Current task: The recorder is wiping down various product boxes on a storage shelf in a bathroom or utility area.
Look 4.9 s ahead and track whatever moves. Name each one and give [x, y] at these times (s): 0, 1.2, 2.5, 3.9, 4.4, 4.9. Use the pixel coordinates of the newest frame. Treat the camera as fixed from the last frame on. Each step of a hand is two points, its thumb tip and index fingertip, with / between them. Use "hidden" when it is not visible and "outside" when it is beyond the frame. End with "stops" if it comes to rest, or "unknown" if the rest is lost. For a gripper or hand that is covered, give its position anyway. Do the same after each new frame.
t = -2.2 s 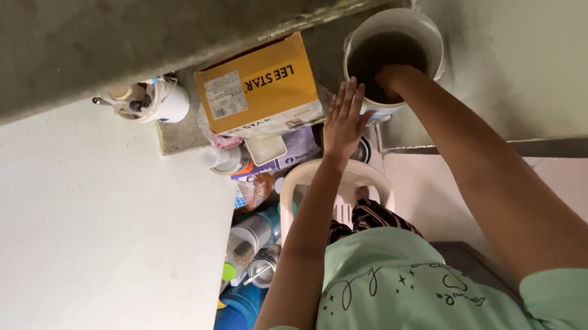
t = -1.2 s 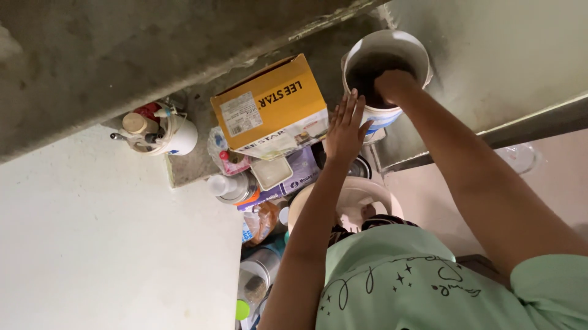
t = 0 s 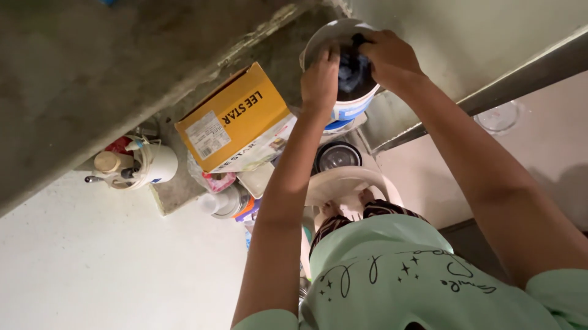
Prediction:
dark blue-grey cloth: [351, 68] [351, 60] [336, 63] [341, 61] [330, 73] [338, 65]
left hand: [332, 63]/[333, 51] [342, 76]/[347, 68] [316, 67]/[307, 63] [338, 59]/[332, 42] [298, 47]/[314, 48] [341, 67]/[335, 38]
right hand: [373, 62]/[358, 50] [369, 61]/[361, 34] [362, 47]/[343, 32] [367, 39]/[338, 49] [348, 50]/[344, 51] [359, 25]/[331, 43]

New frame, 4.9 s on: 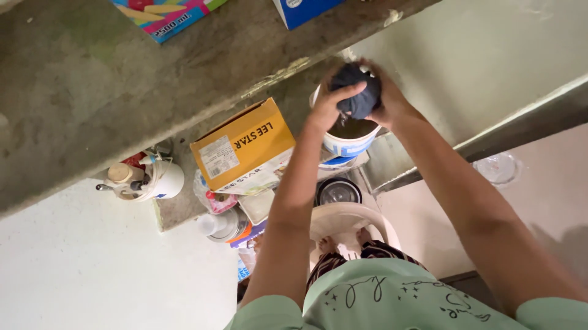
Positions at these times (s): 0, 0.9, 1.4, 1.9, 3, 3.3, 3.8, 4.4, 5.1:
dark blue-grey cloth: [356, 92] [353, 87] [353, 113] hidden [346, 152] [323, 174] [308, 164] [284, 228] [288, 229]
left hand: [360, 90]/[357, 68] [368, 80]/[369, 85] [368, 102]/[362, 102] [367, 95]/[367, 90] [322, 173]/[310, 148] [282, 176]/[275, 158] [235, 171]/[258, 153] [217, 168]/[228, 163] [292, 231]/[260, 175]
right hand: [378, 62]/[352, 75] [346, 105]/[356, 106] [334, 130]/[335, 125] [336, 131]/[325, 126] [362, 138]/[357, 128] [353, 140]/[356, 143] [376, 150]/[376, 150] [288, 273]/[250, 231] [199, 241]/[195, 219]

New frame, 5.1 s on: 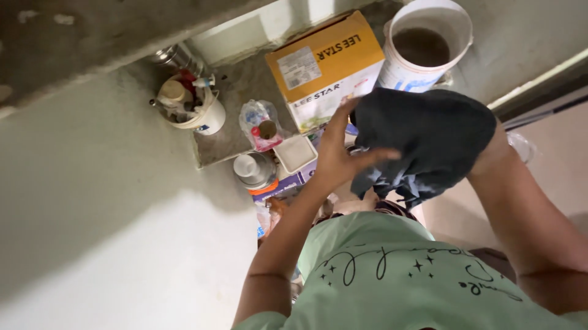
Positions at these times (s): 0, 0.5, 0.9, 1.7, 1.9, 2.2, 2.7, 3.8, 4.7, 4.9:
dark blue-grey cloth: [421, 139] [401, 116] [375, 116] [400, 108] [383, 114] [404, 86] [405, 62] [321, 93] [341, 133] [360, 117]
yellow and white Lee Star box: [325, 70] [325, 70] [325, 70] [325, 70] [325, 70] [325, 70] [347, 72] [318, 103] [308, 85] [310, 77]
left hand: [392, 160]/[364, 100] [384, 103]/[379, 94] [340, 76]/[330, 66] [396, 106]/[393, 85] [388, 105]/[368, 71] [325, 123]/[290, 59] [328, 135]/[296, 79] [334, 159]/[269, 117] [328, 141]/[270, 98] [328, 136]/[276, 93]
right hand: [370, 117]/[334, 114] [464, 120]/[439, 119] [430, 98]/[407, 89] [380, 148]/[437, 100] [391, 110]/[410, 72] [425, 57]/[439, 30] [407, 46]/[412, 40] [318, 118]/[323, 85] [352, 119]/[344, 101] [367, 53]/[372, 33]

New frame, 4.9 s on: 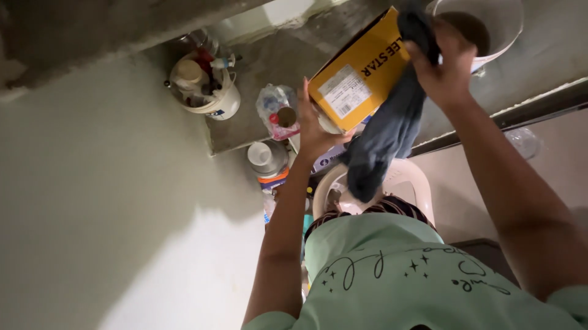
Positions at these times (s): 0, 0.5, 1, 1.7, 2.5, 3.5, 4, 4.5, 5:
dark blue-grey cloth: [395, 115] [393, 95] [331, 106] [415, 100] [392, 126] [370, 114] [352, 110] [358, 109] [365, 136]
yellow and white Lee Star box: [360, 73] [383, 57] [422, 63] [455, 148] [493, 108] [571, 36] [447, 68] [385, 96] [385, 109]
left hand: [354, 130]/[303, 79] [355, 131]/[308, 80] [350, 134]/[303, 74] [346, 133]/[318, 76] [373, 105]/[325, 73] [356, 105]/[338, 67] [326, 109]/[292, 90] [308, 102]/[263, 110] [321, 113]/[274, 108]
right hand: [414, 43]/[425, 21] [375, 54]/[380, 28] [328, 121]/[322, 95] [418, 65]/[423, 51] [400, 106]/[401, 94] [369, 119]/[365, 111] [349, 117]/[349, 106] [355, 111]/[351, 103] [367, 114]/[363, 108]

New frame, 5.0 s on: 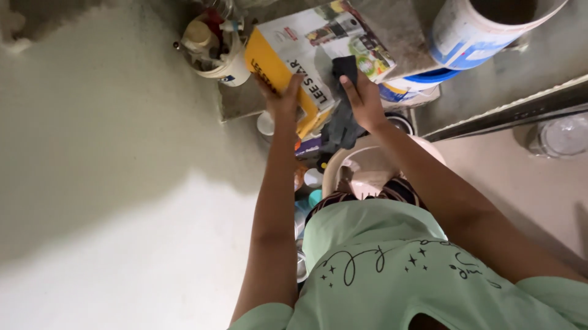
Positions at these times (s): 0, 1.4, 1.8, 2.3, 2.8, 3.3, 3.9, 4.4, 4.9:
dark blue-grey cloth: [344, 101] [374, 75] [381, 48] [333, 53] [331, 59] [391, 35] [394, 66] hidden hidden
yellow and white Lee Star box: [318, 62] [332, 59] [339, 52] [344, 44] [347, 60] [335, 57] [337, 47] [336, 50] [334, 52]
left hand: [300, 78]/[256, 74] [301, 88]/[289, 81] [305, 87]/[291, 84] [291, 92]/[300, 89] [308, 96]/[296, 94] [303, 91]/[315, 92] [321, 92]/[303, 95] [298, 94]/[300, 94] [299, 91]/[299, 95]
right hand: [343, 76]/[343, 71] [373, 19]/outside outside [290, 67]/[274, 46] [344, 69]/[332, 50] [371, 50]/[402, 16] [412, 33]/[415, 29] unknown

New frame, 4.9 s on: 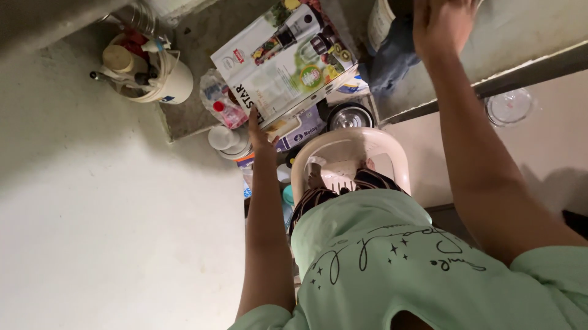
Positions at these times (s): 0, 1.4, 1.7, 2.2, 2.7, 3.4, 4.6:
dark blue-grey cloth: hidden [402, 51] [402, 51] [402, 51] [402, 51] [402, 51] outside
yellow and white Lee Star box: [285, 64] [291, 63] [288, 61] [286, 60] [267, 59] [247, 57] [213, 64]
left hand: [254, 110]/[256, 109] [263, 110]/[235, 92] [256, 107]/[246, 101] [257, 107]/[224, 104] [244, 101]/[210, 97] [233, 104]/[196, 103] [358, 19]/[344, 0]

